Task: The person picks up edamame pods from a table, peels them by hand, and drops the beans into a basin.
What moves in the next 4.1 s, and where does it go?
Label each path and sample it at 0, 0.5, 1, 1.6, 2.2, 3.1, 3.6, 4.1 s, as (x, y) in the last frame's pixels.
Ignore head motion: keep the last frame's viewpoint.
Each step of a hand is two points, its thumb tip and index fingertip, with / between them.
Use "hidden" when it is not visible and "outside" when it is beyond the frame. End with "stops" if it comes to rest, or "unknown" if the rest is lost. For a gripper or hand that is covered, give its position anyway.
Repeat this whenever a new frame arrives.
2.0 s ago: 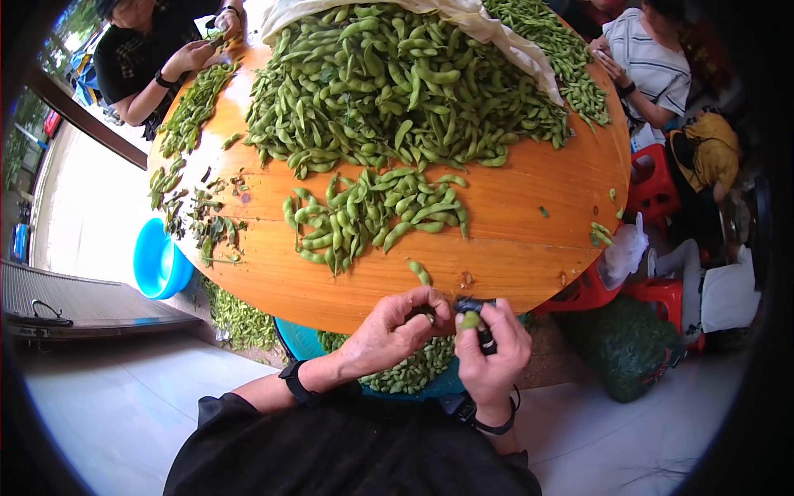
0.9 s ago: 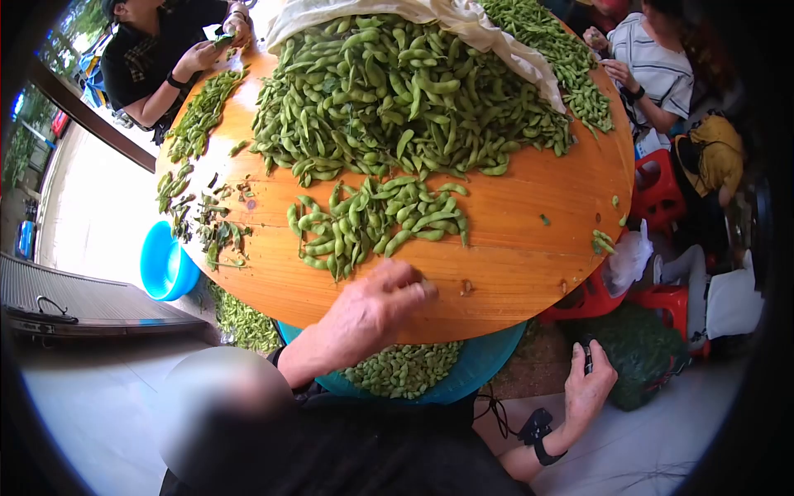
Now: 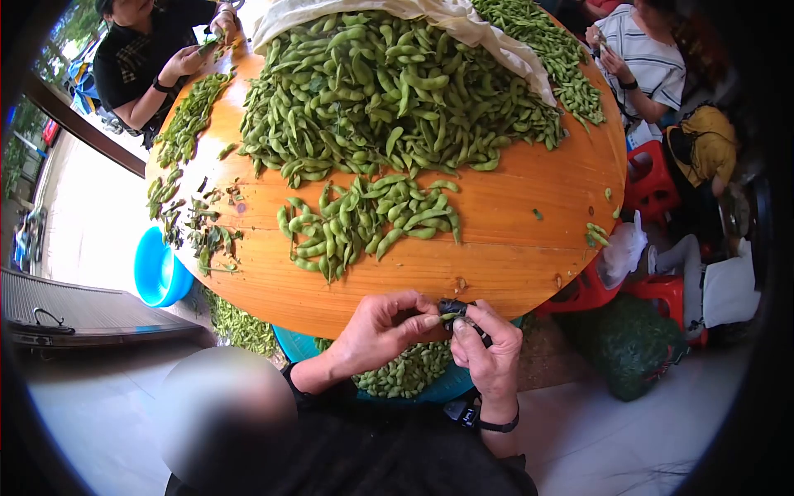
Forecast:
green edamame pod: (449, 316) (451, 323) (444, 330) (444, 314) (437, 311) (442, 317) (561, 351) hidden
left hand: (435, 317)/(439, 317) (438, 325)/(440, 310) (440, 315)/(430, 344) (445, 317)/(458, 310) (430, 306)/(436, 313) (435, 323)/(441, 326) (403, 319)/(414, 306) (380, 249)/(385, 232)
right hand: (456, 325)/(450, 314) (459, 329)/(458, 318) (460, 327)/(452, 323) (452, 322)/(463, 312) (460, 321)/(458, 307) (458, 319)/(457, 302) (588, 352)/(598, 343) (519, 323)/(522, 309)

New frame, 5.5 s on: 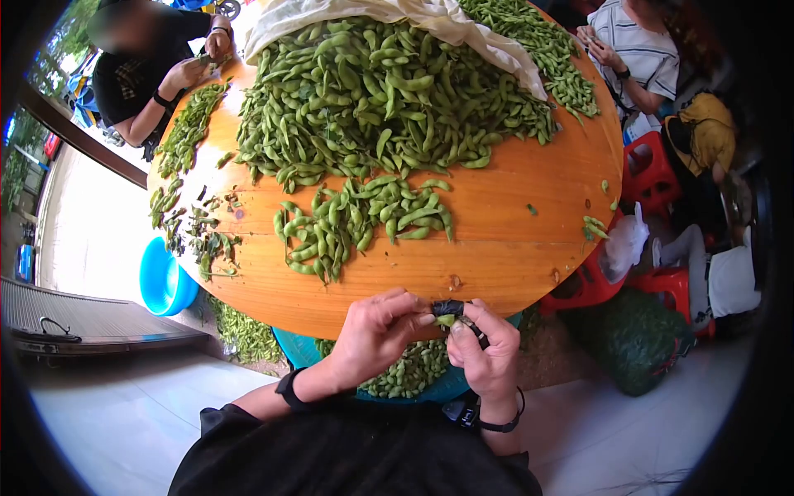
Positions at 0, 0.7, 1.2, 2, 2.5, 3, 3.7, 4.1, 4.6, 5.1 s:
green edamame pod: (445, 320) (438, 320) (428, 311) (428, 309) (513, 328) hidden hidden hidden hidden hidden
green edamame pod: (391, 229) (391, 229) (391, 229) (391, 229) (391, 229) (403, 256) (422, 295) (431, 303) (438, 299) (435, 311)
left hand: (422, 314)/(428, 308) (425, 316)/(431, 323) (434, 318)/(445, 309) (423, 317)/(434, 299) (430, 356)/(453, 352) (390, 241)/(384, 223) (413, 302)/(407, 299) (419, 308)/(410, 299) (425, 306)/(421, 294) (424, 309)/(429, 292)
right hand: (452, 328)/(447, 312) (452, 320)/(440, 309) (457, 321)/(451, 308) (452, 321)/(444, 306) (531, 332)/(534, 306) (574, 316)/(582, 301) (434, 312)/(420, 293) (438, 305)/(424, 297) (451, 317)/(434, 301) (445, 318)/(433, 306)

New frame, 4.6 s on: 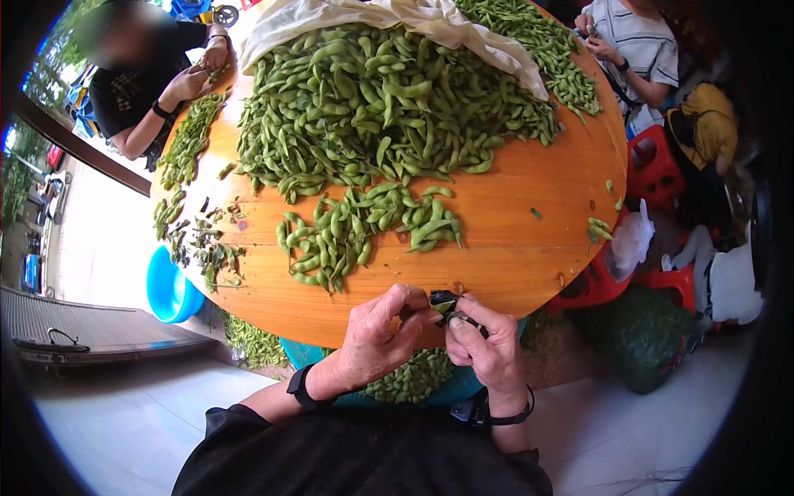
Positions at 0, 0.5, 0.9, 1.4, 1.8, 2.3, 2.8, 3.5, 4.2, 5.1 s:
green edamame pod: (442, 308) (439, 320) (430, 320) (425, 321) (457, 327) hidden hidden hidden hidden hidden
green edamame pod: hidden hidden hidden hidden hidden hidden (451, 306) (444, 332) (443, 334) hidden
handful of edamame pods: hidden hidden hidden hidden hidden hidden (433, 230) (433, 230) (433, 230) (440, 264)
left hand: (428, 315)/(424, 304) (427, 320)/(431, 301) (426, 334)/(432, 304) (423, 322)/(440, 305) (433, 346)/(454, 324) (417, 265)/(420, 245) (441, 313)/(442, 314) (430, 326)/(433, 336) (436, 343)/(441, 325) (416, 280)/(448, 253)
right hand: (453, 326)/(437, 310) (448, 327)/(435, 315) (440, 334)/(439, 322) (437, 332)/(439, 317) (469, 335)/(466, 324) (589, 350)/(595, 333) (467, 321)/(458, 306) (454, 335)/(444, 324) (452, 340)/(454, 327) (549, 346)/(548, 334)

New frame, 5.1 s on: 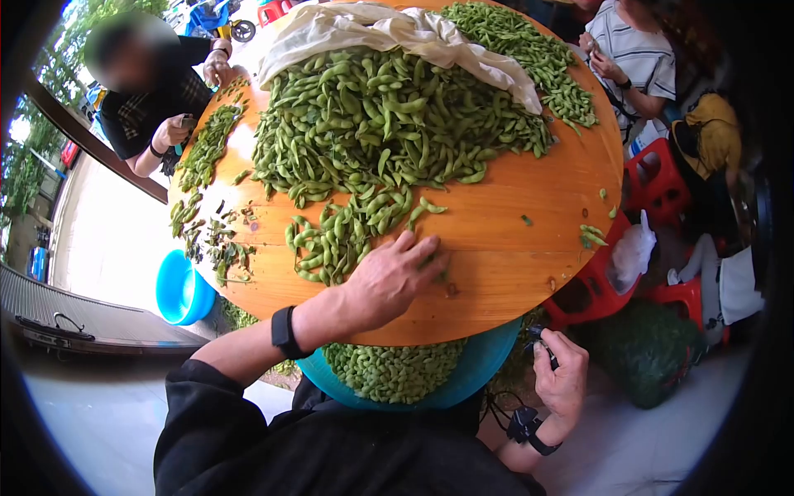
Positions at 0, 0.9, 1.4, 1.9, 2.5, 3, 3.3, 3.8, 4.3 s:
green edamame pod: (432, 206) (427, 275) (422, 320) (412, 318) (417, 329) (421, 330) (423, 336) hidden hidden
handful of edamame pods: (432, 264) (391, 289) stops
left hand: (411, 280)/(440, 255) (417, 267)/(422, 259) (416, 333)/(412, 326) (411, 325)/(402, 326) (424, 336)/(415, 339) (414, 325)/(427, 331) (411, 342)/(430, 344) (377, 299)/(410, 280) (404, 302)/(413, 282)
right hand: (539, 347)/(538, 335) (497, 346)/(496, 330) (436, 333)/(429, 319) (424, 331)/(419, 321) (433, 331)/(426, 322) (436, 340)/(437, 323) (443, 342)/(445, 327) (551, 357)/(552, 341) (467, 330)/(466, 316)

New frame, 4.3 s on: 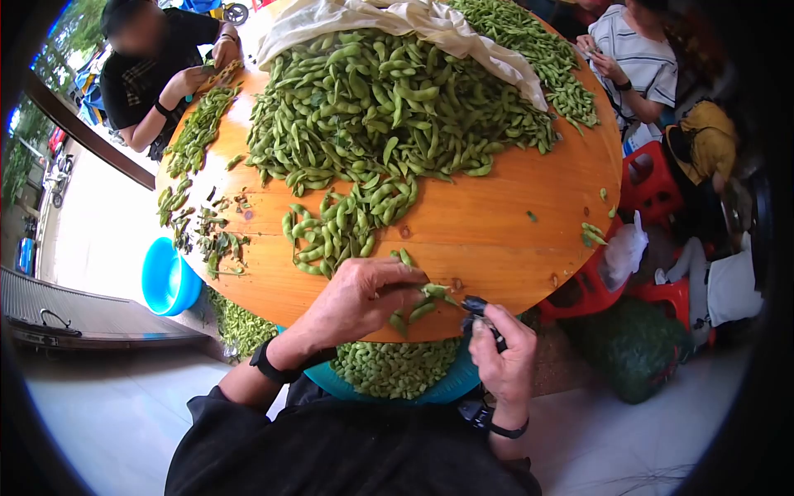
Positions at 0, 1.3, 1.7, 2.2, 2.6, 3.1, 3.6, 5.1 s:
green edamame pod: (435, 291) (439, 318) (435, 327) (429, 316) (431, 319) (485, 345) hidden hidden
left hand: (413, 298)/(423, 278) (442, 336)/(432, 328) (430, 312)/(427, 342) (435, 319)/(443, 326) (429, 323)/(442, 320) (436, 381)/(467, 363) (403, 290)/(410, 276) (440, 321)/(430, 319)
right hand: (476, 326)/(475, 312) (449, 326)/(447, 316) (455, 320)/(440, 310) (447, 330)/(450, 315) (447, 329)/(451, 317) (509, 346)/(512, 324) (540, 344)/(537, 335) (452, 326)/(452, 316)

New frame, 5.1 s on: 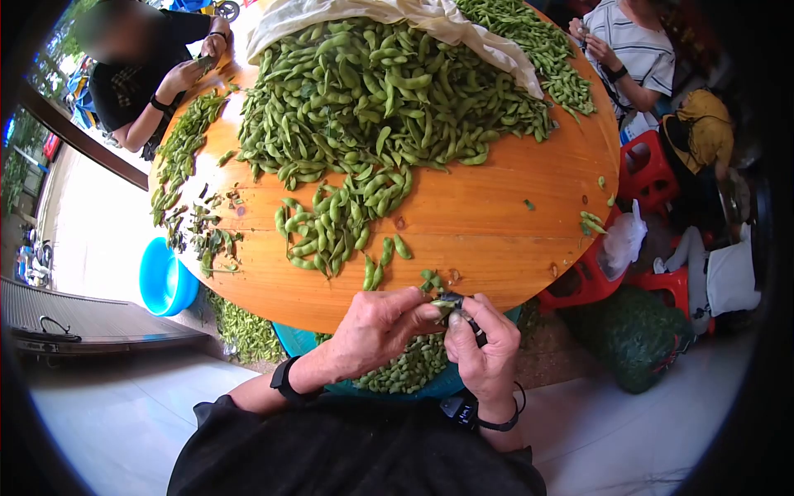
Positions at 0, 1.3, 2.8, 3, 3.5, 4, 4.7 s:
green edamame pod: (443, 305) (520, 399) hidden hidden hidden hidden hidden
green edamame pod: (430, 306) (430, 306) (450, 317) (462, 303) (446, 315) (449, 304) (447, 307)
left hand: (438, 315)/(427, 312) (431, 364)/(463, 352) (436, 305)/(436, 319) (447, 312)/(448, 316) (434, 310)/(435, 313) (448, 319)/(440, 306) (440, 304)/(445, 323)
right hand: (451, 319)/(450, 309) (564, 376)/(563, 362) (468, 323)/(464, 296) (466, 315)/(459, 295) (453, 324)/(447, 304) (456, 317)/(457, 304) (460, 314)/(458, 304)

